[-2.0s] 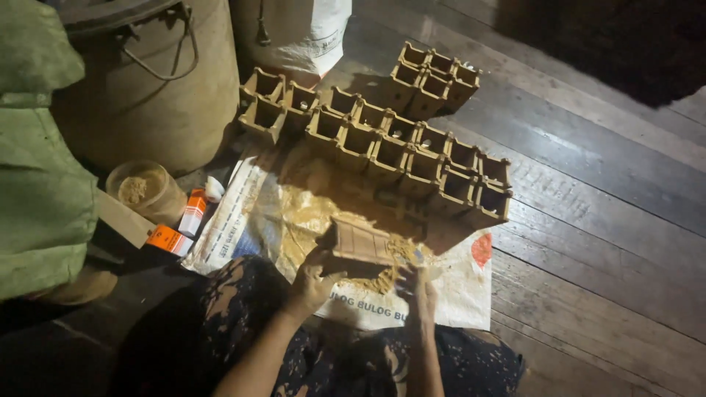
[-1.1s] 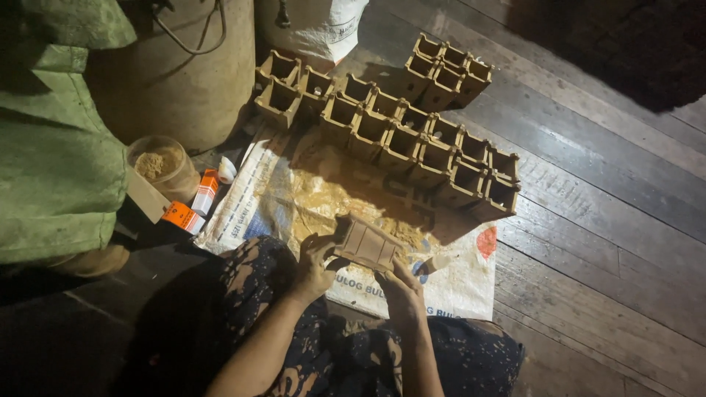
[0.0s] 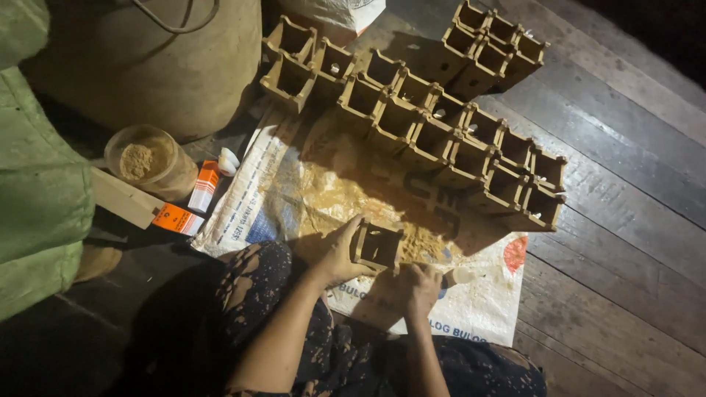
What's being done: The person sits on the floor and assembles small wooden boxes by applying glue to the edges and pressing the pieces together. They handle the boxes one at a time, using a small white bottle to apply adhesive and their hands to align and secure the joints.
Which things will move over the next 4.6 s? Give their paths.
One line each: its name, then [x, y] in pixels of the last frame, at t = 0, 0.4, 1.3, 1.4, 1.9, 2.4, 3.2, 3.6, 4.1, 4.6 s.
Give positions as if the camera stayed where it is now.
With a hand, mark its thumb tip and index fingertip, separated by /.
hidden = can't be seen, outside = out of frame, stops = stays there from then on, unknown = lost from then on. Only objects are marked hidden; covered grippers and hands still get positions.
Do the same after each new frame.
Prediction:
small wooden box: [376, 246] [380, 255] [382, 258] [381, 257] [386, 257] [384, 258] [387, 259] [391, 260] [389, 259] [384, 258]
left hand: [374, 277]/[368, 216] [367, 280]/[373, 224] [369, 285]/[376, 222] [369, 284]/[376, 224] [374, 285]/[377, 227] [366, 276]/[379, 233] [364, 271]/[377, 236] [364, 280]/[378, 234] [376, 283]/[377, 228] [368, 273]/[372, 233]
right hand: [408, 273]/[405, 266] [417, 253]/[419, 247] [407, 250]/[415, 236] [410, 244]/[414, 235] [411, 266]/[410, 263] [397, 249]/[398, 242] [388, 235]/[394, 226] [418, 232]/[417, 228] [424, 267]/[419, 256] [386, 242]/[388, 237]

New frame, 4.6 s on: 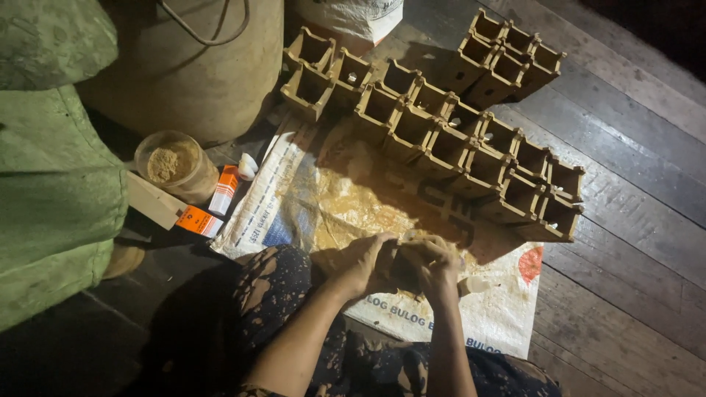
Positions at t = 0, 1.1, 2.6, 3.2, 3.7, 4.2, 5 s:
left hand: [383, 281]/[389, 242] [390, 290]/[392, 240] [388, 291]/[392, 236] [386, 291]/[390, 236] [388, 295]/[391, 243] [387, 276]/[388, 236] [387, 286]/[390, 244]
right hand: [403, 251]/[405, 247] [440, 278]/[437, 273] [414, 284]/[424, 279] [426, 282]/[427, 282] [431, 281]/[430, 284] [397, 281]/[388, 278] [407, 296]/[386, 284]

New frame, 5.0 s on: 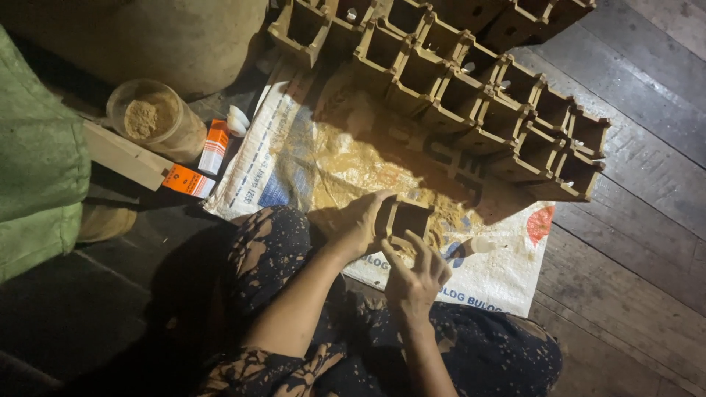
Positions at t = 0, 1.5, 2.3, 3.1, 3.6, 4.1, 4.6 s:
small white glue bottle: [479, 245] [481, 249] [445, 274] [440, 270] [438, 270] [438, 270] [444, 270]
left hand: [387, 247]/[391, 203] [385, 249]/[387, 192] [394, 244]/[387, 185] stops
right hand: [407, 257]/[385, 245] [474, 243]/[498, 250] [438, 276]/[450, 265] [436, 272]/[444, 261] [434, 270]/[441, 258] [434, 269]/[441, 258] [441, 269]/[449, 261]

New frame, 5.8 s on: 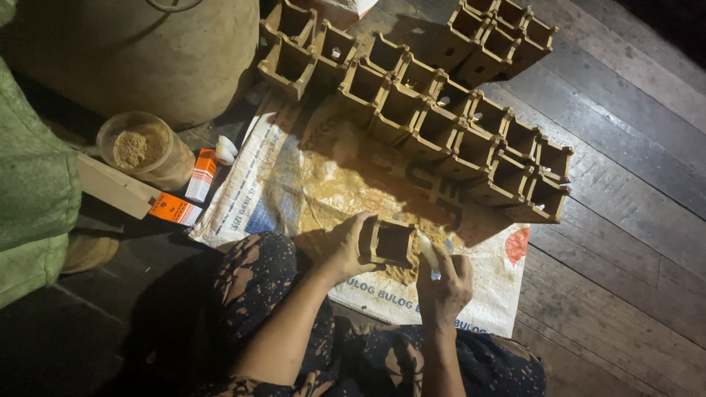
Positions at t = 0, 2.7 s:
small white glue bottle: [429, 254] [411, 258]
left hand: [379, 270]/[373, 211] [365, 246]/[373, 214]
right hand: [425, 252]/[432, 246] [405, 260]/[418, 250]

